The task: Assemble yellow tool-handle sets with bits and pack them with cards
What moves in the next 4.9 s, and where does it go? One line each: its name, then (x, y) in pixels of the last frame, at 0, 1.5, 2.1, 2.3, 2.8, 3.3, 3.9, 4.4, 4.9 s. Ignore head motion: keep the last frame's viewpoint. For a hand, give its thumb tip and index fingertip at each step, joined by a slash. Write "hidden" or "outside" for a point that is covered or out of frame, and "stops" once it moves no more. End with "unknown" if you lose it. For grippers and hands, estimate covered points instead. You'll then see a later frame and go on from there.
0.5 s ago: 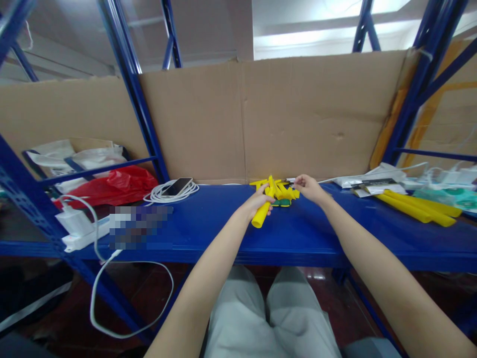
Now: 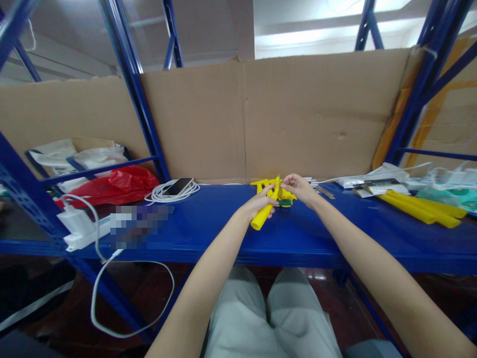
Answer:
green and yellow screwdriver: (285, 204) (280, 201) (294, 184) (296, 179) (298, 174) (296, 175) (296, 176) (296, 179) (294, 175)
right hand: (279, 185)/(284, 183) (287, 204)/(286, 200) (295, 180)/(297, 176) (298, 172)/(302, 170) (304, 165)/(309, 163) (303, 165)/(308, 164) (302, 163)/(309, 169) (304, 161)/(299, 173) (304, 162)/(307, 172)

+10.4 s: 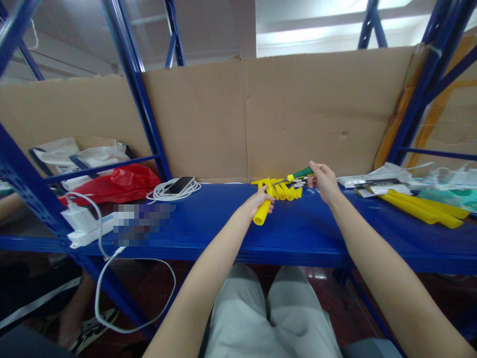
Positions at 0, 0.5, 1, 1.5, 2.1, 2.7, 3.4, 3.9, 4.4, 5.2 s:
green and yellow screwdriver: (297, 175) (296, 174) (296, 175) (297, 174) (300, 182) (289, 198) stops
black and white packaging card: hidden hidden hidden hidden hidden hidden hidden (298, 181) (296, 182) (289, 172)
left hand: (274, 202)/(270, 186) (273, 201)/(268, 185) (274, 200)/(267, 185) (274, 198)/(268, 183) (267, 192)/(258, 178) (272, 197)/(264, 187) (270, 200)/(267, 189) (266, 196)/(267, 189) (266, 196)/(267, 190) (268, 189)/(268, 185)
right hand: (309, 159)/(311, 168) (306, 161)/(309, 168) (305, 162)/(312, 171) (307, 162)/(312, 170) (308, 167)/(311, 173) (295, 191)/(296, 195) (305, 194)/(305, 198) (305, 182)/(305, 175) (299, 179)/(301, 178) (297, 173)/(293, 169)

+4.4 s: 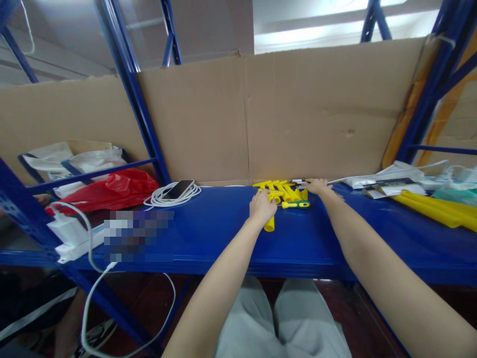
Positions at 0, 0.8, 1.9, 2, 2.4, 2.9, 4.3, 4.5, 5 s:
yellow T-shaped scraper handle: (270, 216) (270, 216) (270, 216) (270, 216) (270, 216) (267, 210) (252, 191) (251, 190) (256, 192)
black and white packaging card: (300, 183) (293, 173) (275, 180) (276, 180) (280, 182) (286, 173) (283, 177) (275, 182) (271, 187)
left hand: (271, 199)/(271, 193) (272, 191)/(272, 188) (262, 187)/(259, 182) (263, 188)/(261, 181) (266, 199)/(259, 189) (271, 200)/(264, 193) (237, 183)/(238, 184) (241, 182)/(242, 182) (248, 182)/(248, 184)
right hand: (303, 180)/(305, 179) (302, 174)/(298, 170) (288, 180)/(288, 186) (288, 181)/(292, 191) (289, 180)/(295, 191) (296, 174)/(297, 183) (297, 172)/(302, 180) (289, 180)/(292, 185) (286, 183)/(286, 188)

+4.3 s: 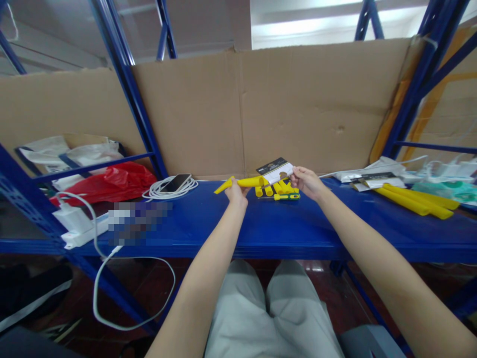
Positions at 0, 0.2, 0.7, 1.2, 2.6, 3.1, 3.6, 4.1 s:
yellow T-shaped scraper handle: (244, 183) (243, 182) (248, 184) (269, 187) (283, 201) (279, 200) (285, 203) (288, 202)
black and white packaging card: (275, 171) (267, 176) (264, 180) (261, 179) (266, 177) (260, 181) (259, 185) (263, 183)
left hand: (232, 177)/(234, 177) (236, 176)/(237, 176) (243, 176)/(242, 177) (250, 179)/(251, 179) (252, 170)/(260, 174) (255, 182)/(251, 179) (254, 185)/(251, 178) (258, 182)/(254, 175)
right hand: (288, 167)/(293, 174) (281, 174)/(283, 178) (278, 177)/(278, 181) (275, 177)/(278, 182) (278, 176)/(280, 179) (270, 189)/(268, 182) (270, 195)/(264, 189) (273, 195)/(263, 189)

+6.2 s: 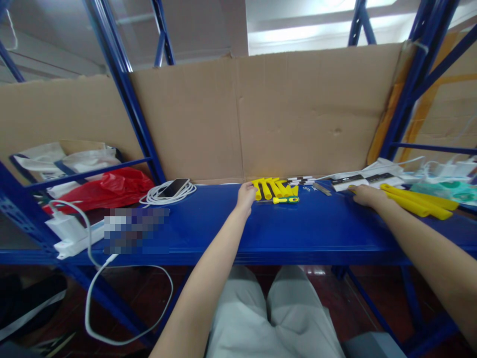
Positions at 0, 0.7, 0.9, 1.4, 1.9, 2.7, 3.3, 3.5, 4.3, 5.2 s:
yellow T-shaped scraper handle: (257, 189) (257, 189) (256, 189) (250, 189) (250, 190) (279, 185) (272, 190) stops
thin metal blade: hidden hidden hidden hidden hidden hidden (320, 187) (320, 187) (321, 187) (286, 182)
left hand: (257, 190)/(255, 182) (261, 198)/(259, 192) (261, 197)/(260, 192) (251, 195)/(248, 193) (245, 200)/(243, 191) (269, 197)/(272, 184) (268, 198)/(272, 188) stops
right hand: (356, 194)/(347, 190) (301, 181)/(297, 180) (294, 191)/(288, 191) (290, 195)/(285, 196) (290, 193)/(285, 194) (291, 178)/(289, 175) (324, 187)/(326, 187) (326, 190)/(329, 188) (328, 190)/(331, 189) (287, 182)/(286, 185)

